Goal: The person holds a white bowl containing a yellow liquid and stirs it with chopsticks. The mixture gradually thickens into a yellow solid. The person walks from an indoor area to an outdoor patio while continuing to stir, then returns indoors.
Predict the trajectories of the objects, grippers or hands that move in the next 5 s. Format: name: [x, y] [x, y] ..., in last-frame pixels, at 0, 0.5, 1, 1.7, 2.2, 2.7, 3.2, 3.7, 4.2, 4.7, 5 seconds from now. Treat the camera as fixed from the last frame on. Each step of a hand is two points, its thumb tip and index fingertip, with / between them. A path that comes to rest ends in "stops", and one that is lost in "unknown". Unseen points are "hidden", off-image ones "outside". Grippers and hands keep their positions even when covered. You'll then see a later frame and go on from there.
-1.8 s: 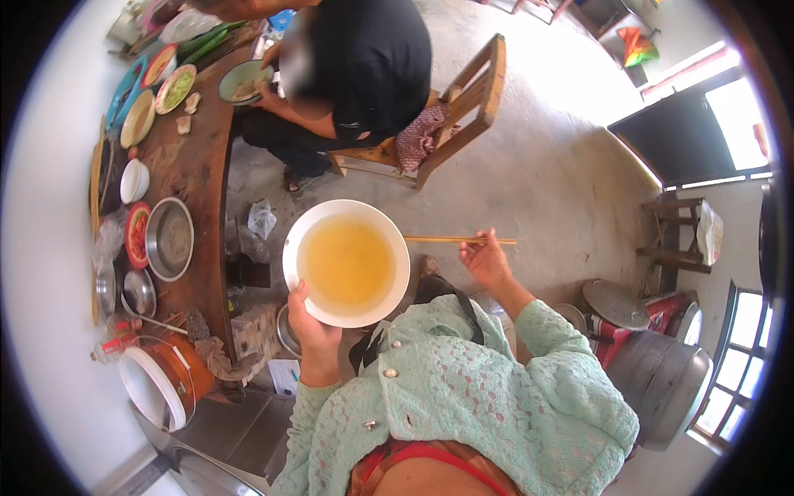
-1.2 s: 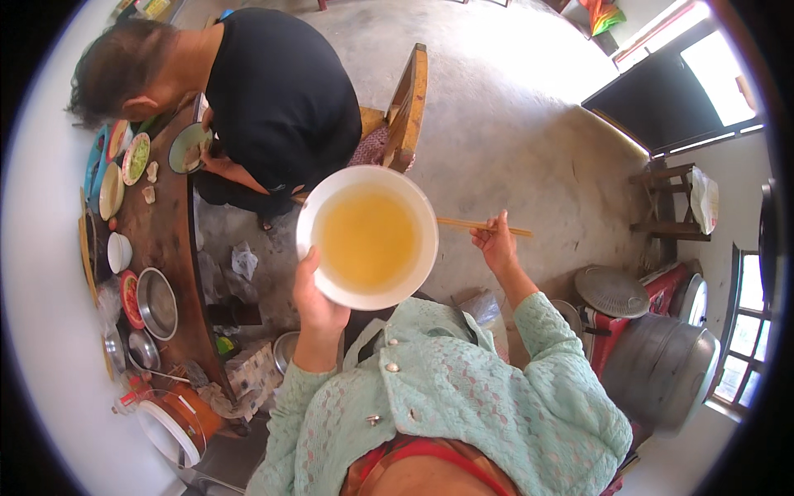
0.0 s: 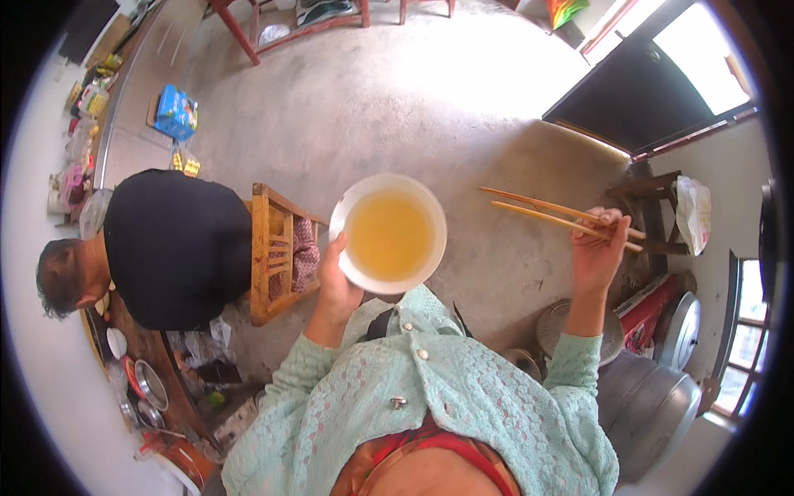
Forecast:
white bowl of yellow grain: [388, 233] [447, 126] [463, 66] [487, 10] outside outside outside outside outside [612, 12] [623, 11]
pair of wooden chopsticks: [563, 218] [499, 121] [525, 62] outside outside outside outside outside outside [628, 6] [644, 16]
left hand: [341, 234]/[363, 218] [407, 122]/[422, 119] [431, 54]/[445, 59] outside/[473, 6] outside outside outside outside outside [604, 4]/[606, 7] [617, 2]/[620, 9]
right hand: [628, 219]/[607, 221] [506, 109]/[500, 123] [533, 49]/[527, 60] outside outside outside outside outside outside [635, 8]/[630, 8] [648, 17]/[644, 17]

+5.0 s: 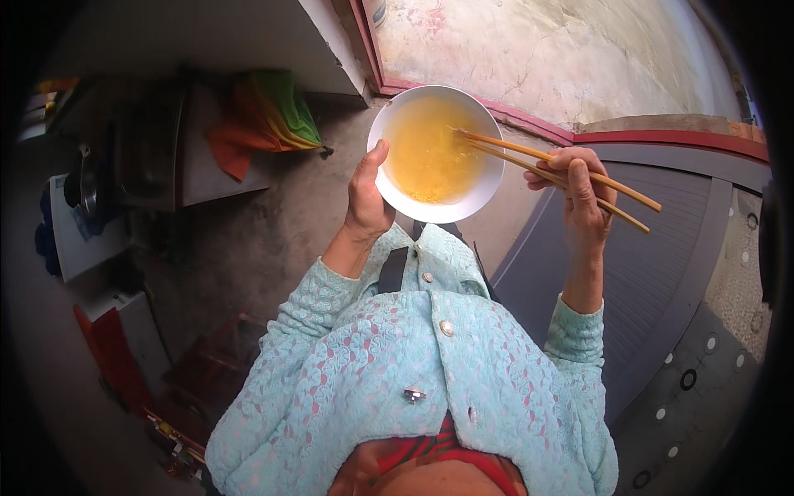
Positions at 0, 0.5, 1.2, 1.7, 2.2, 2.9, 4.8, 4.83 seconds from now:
white bowl of yellow grain: [435, 154] [473, 64] [528, 19] [560, 0] outside outside outside outside
pair of wooden chopsticks: [557, 175] [560, 81] [598, 23] [636, 11] outside outside hidden hidden
left hand: [377, 140]/[409, 131] [425, 49]/[453, 56] outside/[510, 11] outside outside outside outside outside
right hand: [580, 165]/[555, 165] [582, 73]/[560, 77] [612, 19]/[599, 24] [640, 8]/[629, 9] outside unknown

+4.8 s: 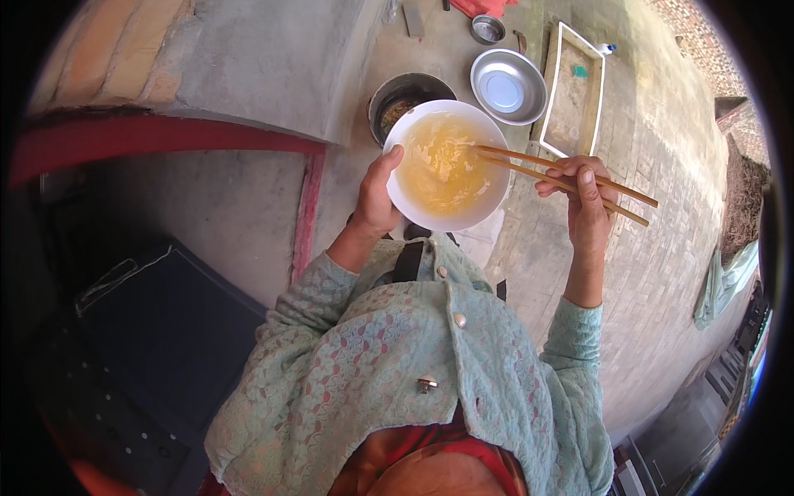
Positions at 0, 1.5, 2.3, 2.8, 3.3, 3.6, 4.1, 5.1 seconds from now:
white bowl of yellow grain: [447, 166] [417, 157] [425, 160] [429, 162] [425, 153] [418, 140] [412, 121] [406, 101]
pair of wooden chopsticks: [564, 180] [510, 191] [547, 172] [514, 195] [545, 166] [532, 191] [521, 200] [531, 264]
left hand: [393, 146]/[423, 138] [366, 146]/[397, 134] unknown
right hand: [572, 174]/[545, 176] [541, 175]/[517, 179] [551, 164]/[528, 170] [539, 179]/[516, 183] [557, 160]/[532, 160] [555, 185]/[532, 183] [559, 211]/[542, 207] [550, 280]/[544, 276]

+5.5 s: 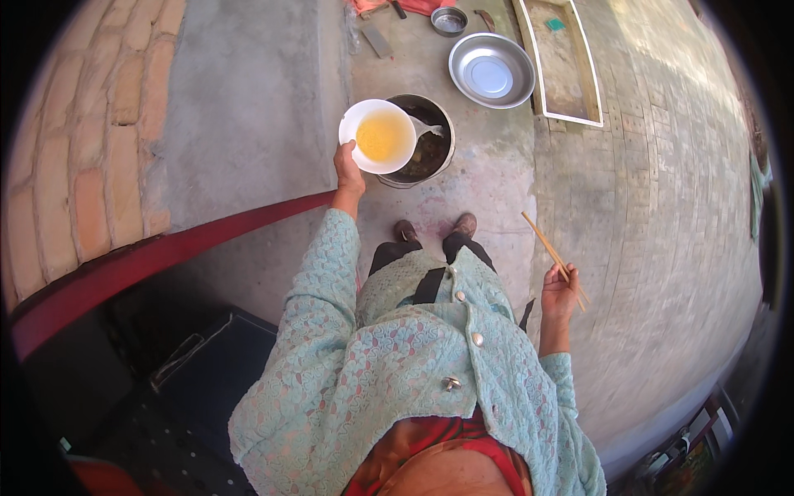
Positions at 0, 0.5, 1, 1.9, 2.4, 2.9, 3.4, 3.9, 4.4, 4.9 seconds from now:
white bowl of yellow grain: [378, 136] [370, 135] [369, 128] [375, 122] [378, 121] [382, 118] [387, 118] [384, 136] [387, 162] [385, 167]
pair of wooden chopsticks: [555, 258] [553, 255] [554, 257] [548, 258] [544, 257] [543, 256] [544, 257] [551, 215] [508, 170] [500, 171]
left hand: [351, 140]/[356, 135] [342, 140]/[347, 132] [342, 132]/[347, 123] [348, 123]/[349, 110] [350, 122]/[350, 108] [356, 117]/[354, 104] [360, 116]/[357, 103] [354, 140]/[359, 129] [351, 170]/[358, 151] [348, 178]/[355, 156]
right hand: [577, 270]/[570, 267] [576, 266]/[568, 264] [575, 267]/[568, 264] [570, 267]/[563, 266] [567, 266]/[560, 265] [567, 267]/[560, 265] [567, 267]/[559, 264] [586, 227]/[571, 222] [537, 171]/[521, 164] [529, 169]/[513, 164]

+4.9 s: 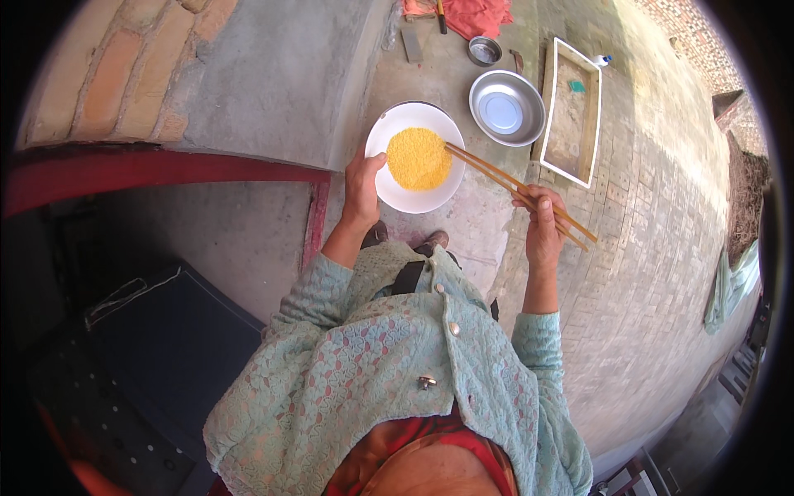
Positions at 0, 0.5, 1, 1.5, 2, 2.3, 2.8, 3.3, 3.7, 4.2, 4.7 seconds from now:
white bowl of yellow grain: [416, 157] [416, 162] [405, 164] [401, 169] [402, 171] [399, 172] [399, 169] [411, 169] [409, 172] [397, 170] [397, 172]
pair of wooden chopsticks: [520, 193] [518, 196] [523, 182] [509, 191] [509, 196] [527, 189] [550, 196] [515, 221] [490, 234] [482, 242] [502, 215]
left hand: [379, 156]/[388, 138] [379, 160]/[389, 144] [366, 166]/[375, 148] [364, 172]/[374, 150] [365, 176]/[376, 153] [362, 177]/[373, 155] [353, 174]/[368, 158] [371, 176]/[385, 158] [362, 172]/[383, 155] [347, 172]/[368, 152] [346, 175]/[364, 149]
right hand: [546, 199]/[531, 191] [545, 201]/[530, 195] [566, 199]/[548, 194] [544, 197]/[527, 190] [541, 201]/[526, 195] [562, 206]/[547, 195] [587, 208]/[570, 201] [528, 216]/[512, 214] [512, 242]/[498, 233] [501, 251]/[488, 243] [530, 230]/[514, 220]

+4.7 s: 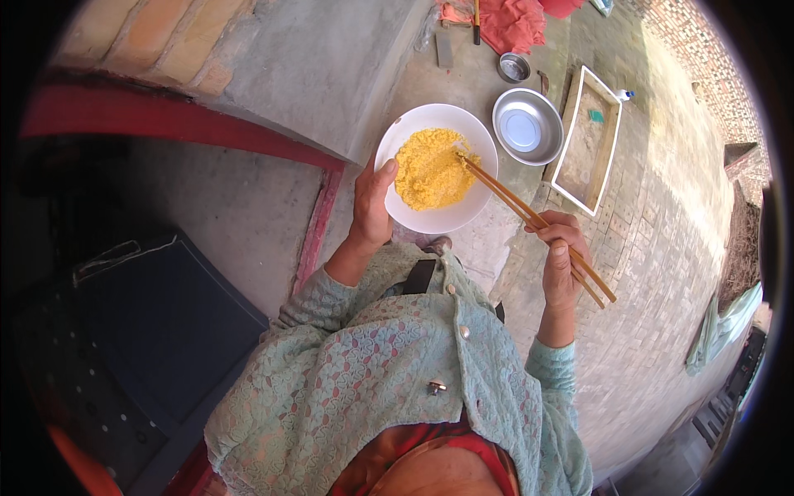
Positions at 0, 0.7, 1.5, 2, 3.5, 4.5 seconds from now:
white bowl of yellow grain: [437, 169] [439, 172] [444, 176] [445, 180] [444, 183] [444, 189]
pair of wooden chopsticks: [535, 226] [530, 238] [503, 238] [523, 225] [511, 239] [527, 236]
left hand: [388, 162]/[405, 141] [389, 166]/[407, 144] [391, 172]/[410, 150] [394, 176]/[412, 152] [392, 177]/[414, 155] [396, 184]/[415, 162]
right hand: [560, 243]/[544, 233] [575, 257]/[551, 255] [557, 239]/[537, 245] [577, 241]/[556, 241] [560, 251]/[544, 243] [570, 251]/[552, 240]

